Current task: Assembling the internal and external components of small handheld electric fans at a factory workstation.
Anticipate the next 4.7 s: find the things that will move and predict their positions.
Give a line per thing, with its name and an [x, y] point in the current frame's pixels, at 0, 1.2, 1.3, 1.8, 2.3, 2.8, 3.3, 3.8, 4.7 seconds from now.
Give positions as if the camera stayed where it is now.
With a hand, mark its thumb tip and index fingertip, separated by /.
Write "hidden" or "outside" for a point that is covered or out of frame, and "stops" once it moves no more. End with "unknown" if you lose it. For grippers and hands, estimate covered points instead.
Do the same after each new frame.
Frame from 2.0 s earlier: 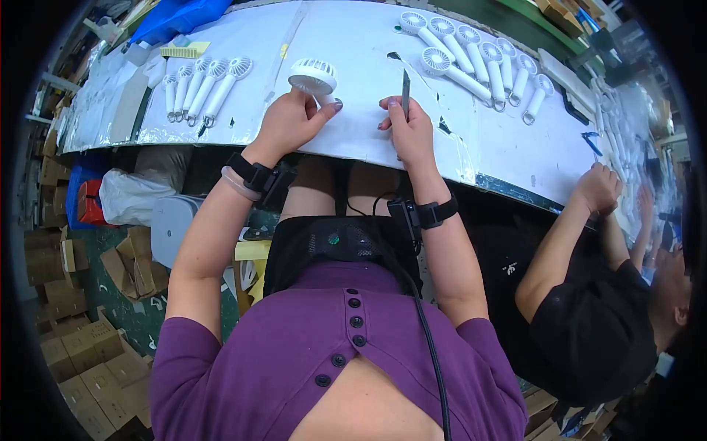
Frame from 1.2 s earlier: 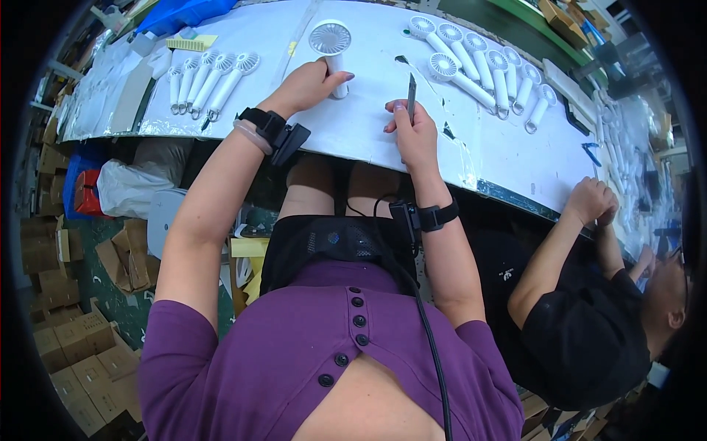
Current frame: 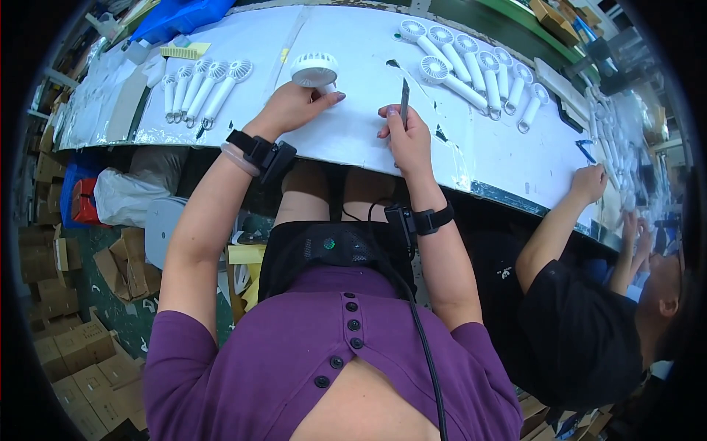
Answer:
white handheld fan with metal hook: [320, 82] [307, 189] [307, 190] [306, 187] [306, 188] [303, 188] [296, 187] stops
slim dark utility knife: [404, 108] [357, 157] [348, 171] [336, 169] [334, 166] [331, 163] [346, 146] [333, 148] [333, 148]
left hand: [337, 98]/[324, 100] [300, 161]/[327, 171] [301, 162]/[324, 173] [303, 161]/[323, 174] [304, 162]/[322, 175] [302, 160]/[315, 174] [301, 155]/[314, 177] [304, 152]/[311, 179] [306, 150]/[304, 180]
right hand: [391, 110]/[382, 112] [358, 163]/[352, 157] [350, 178]/[350, 170] [346, 181]/[348, 173] [346, 182]/[348, 173] [349, 179]/[350, 172] [352, 149]/[355, 144] [338, 147]/[347, 144] [337, 148]/[347, 142]

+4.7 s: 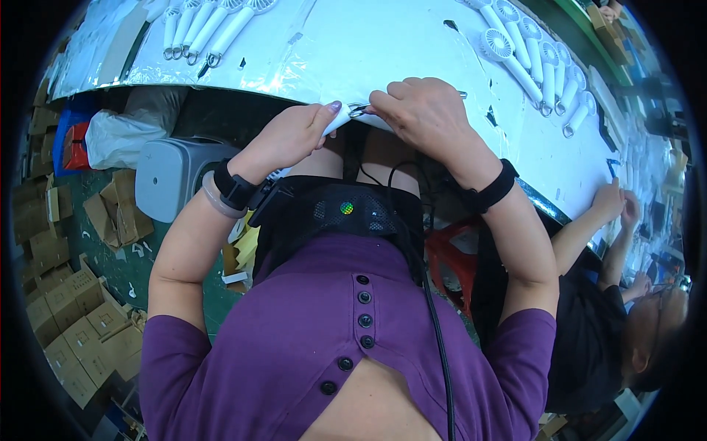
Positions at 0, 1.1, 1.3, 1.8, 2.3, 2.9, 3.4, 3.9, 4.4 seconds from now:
white handheld fan with metal hook: [313, 141] [313, 141] [314, 138] [317, 152] [325, 146] [314, 146] [265, 176] [191, 202] [205, 292]
slim dark utility knife: [370, 107] [371, 111] [404, 99] [387, 131] [382, 128] [431, 141] [379, 152] [402, 178] [196, 242]
left hand: [335, 103]/[326, 137] [338, 107]/[323, 130] [339, 109]/[318, 125] [333, 118]/[341, 140] [336, 120]/[340, 137] [347, 144]/[334, 121] [269, 145]/[280, 146] [196, 175]/[200, 173] [229, 281]/[208, 279]
right hand: [374, 108]/[388, 103] [374, 109]/[384, 103] [376, 109]/[389, 106] [392, 134]/[391, 130] [388, 135]/[390, 131] [427, 147]/[420, 142] [379, 154]/[364, 140] [405, 167]/[389, 150] [210, 253]/[208, 226]

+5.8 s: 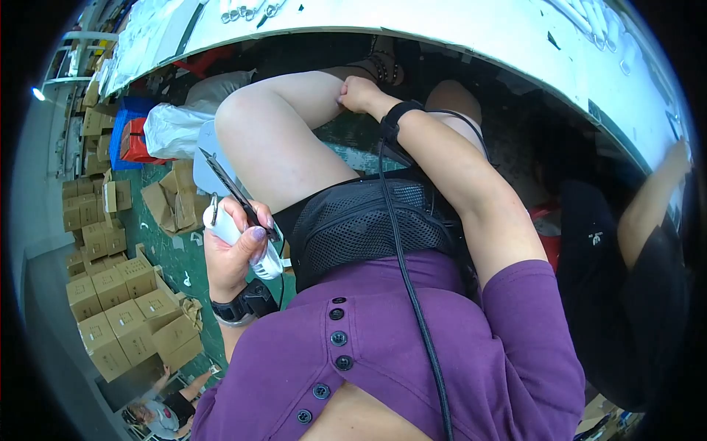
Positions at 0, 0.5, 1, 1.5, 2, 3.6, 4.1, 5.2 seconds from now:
white handheld fan with metal hook: hidden [245, 246] [249, 239] [246, 239] [253, 226] [395, 43] [405, 49] [371, 53]
slim dark utility knife: hidden [240, 200] [246, 189] [244, 191] [254, 175] [498, 15] [499, 9] [451, 35]
right hand: [327, 103]/[342, 98] [320, 117]/[339, 107] [308, 117]/[304, 119] [364, 92]/[357, 95] [337, 98]/[333, 101] [501, 6]/[484, 5] [496, 9]/[481, 5] [472, 39]/[450, 24]

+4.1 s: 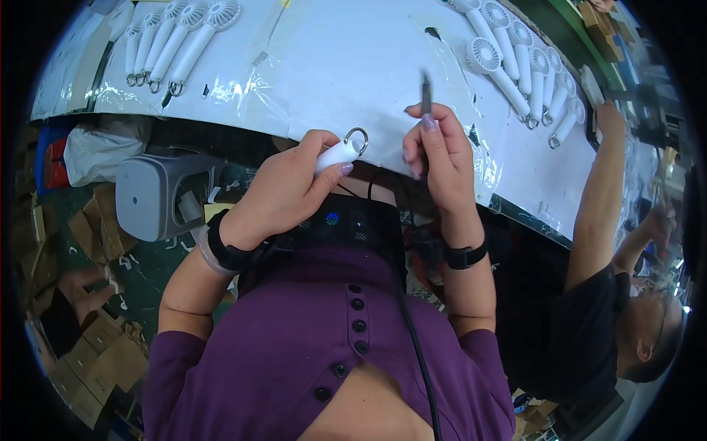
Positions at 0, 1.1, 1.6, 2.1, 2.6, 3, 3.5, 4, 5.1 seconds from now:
white handheld fan with metal hook: [315, 169] [282, 160] [283, 156] [297, 157] [297, 143] [297, 149] [277, 156] [284, 153] [297, 151]
slim dark utility knife: [426, 121] [365, 144] [366, 140] [459, 114] [466, 101] [460, 112] [432, 116] [432, 115] [451, 109]
left hand: [346, 168]/[336, 147] [317, 162]/[294, 147] [317, 160]/[295, 142] [340, 157]/[319, 133] [338, 143]/[315, 119] [339, 145]/[317, 123] [321, 151]/[299, 138] [318, 150]/[296, 136] [337, 147]/[313, 129]
right hand: [422, 124]/[407, 110] [386, 148]/[367, 133] [384, 144]/[362, 127] [454, 116]/[440, 102] [459, 108]/[448, 94] [455, 112]/[443, 98] [428, 122]/[418, 109] [426, 123]/[417, 110] [447, 114]/[436, 105]

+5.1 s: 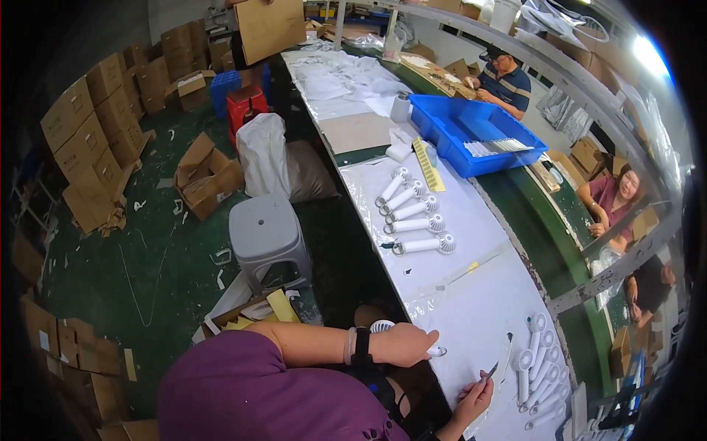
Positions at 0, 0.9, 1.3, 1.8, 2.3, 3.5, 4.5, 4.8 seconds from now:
white handheld fan with metal hook: [407, 342] [405, 343] [439, 361] [460, 365] [473, 376] [467, 388] [472, 394] [471, 397]
slim dark utility knife: [486, 379] [484, 380] [495, 379] [480, 371] [492, 382] [485, 395] [492, 397] [494, 398]
left hand: [426, 358]/[424, 340] [427, 355]/[423, 339] [462, 362]/[457, 355] [478, 358]/[475, 345] [378, 353]/[368, 354] [410, 378]/[414, 376] [425, 328]/[430, 324] [401, 320]/[405, 314]
right hand: [483, 380]/[480, 373] [482, 381]/[478, 375] [491, 379]/[487, 377] [461, 365]/[472, 368] [480, 373]/[484, 381] [469, 388]/[477, 389] [477, 391]/[485, 389] [478, 392]/[486, 391]

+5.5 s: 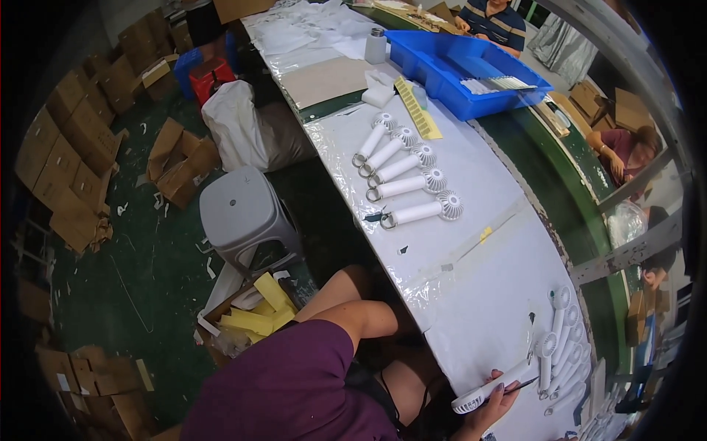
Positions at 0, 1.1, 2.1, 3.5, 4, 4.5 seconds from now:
white handheld fan with metal hook: [494, 386] [484, 365] [502, 340] [476, 358] [451, 376] [416, 366]
slim dark utility knife: [513, 390] [509, 368] [518, 385] [514, 376] [498, 367] [475, 373]
left hand: [379, 280]/[383, 270] [440, 372]/[453, 362] [491, 352]/[498, 328] [462, 373]/[473, 347] [453, 375]/[454, 369] [430, 365]/[426, 363]
right hand: [502, 385]/[510, 374] [489, 361]/[495, 369] [519, 383]/[510, 375] [506, 369]/[512, 358] [497, 362]/[492, 344] [475, 377]/[474, 368]

